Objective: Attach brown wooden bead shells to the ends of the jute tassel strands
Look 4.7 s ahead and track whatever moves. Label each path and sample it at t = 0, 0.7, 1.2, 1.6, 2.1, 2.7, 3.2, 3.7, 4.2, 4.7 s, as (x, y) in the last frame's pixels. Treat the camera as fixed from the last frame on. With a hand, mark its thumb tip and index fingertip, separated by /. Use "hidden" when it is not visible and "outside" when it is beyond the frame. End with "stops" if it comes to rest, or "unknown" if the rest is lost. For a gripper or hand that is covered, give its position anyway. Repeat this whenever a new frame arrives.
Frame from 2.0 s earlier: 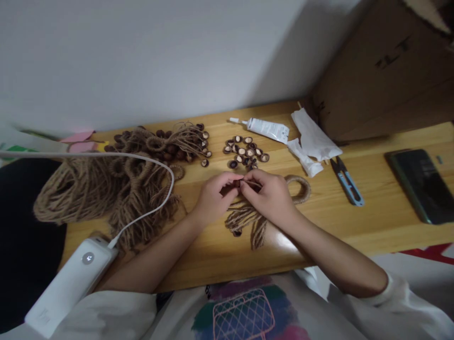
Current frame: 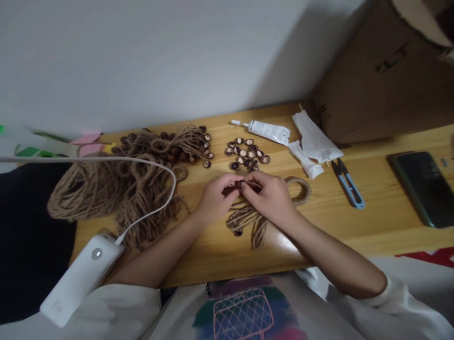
left hand: (237, 190)/(244, 181) (239, 187)/(246, 177) (243, 190)/(243, 174) (243, 191)/(244, 174) (242, 189)/(244, 174) (240, 187)/(242, 171) (241, 185)/(242, 173) (241, 189)/(244, 175) (243, 192)/(246, 179) (244, 193)/(247, 180)

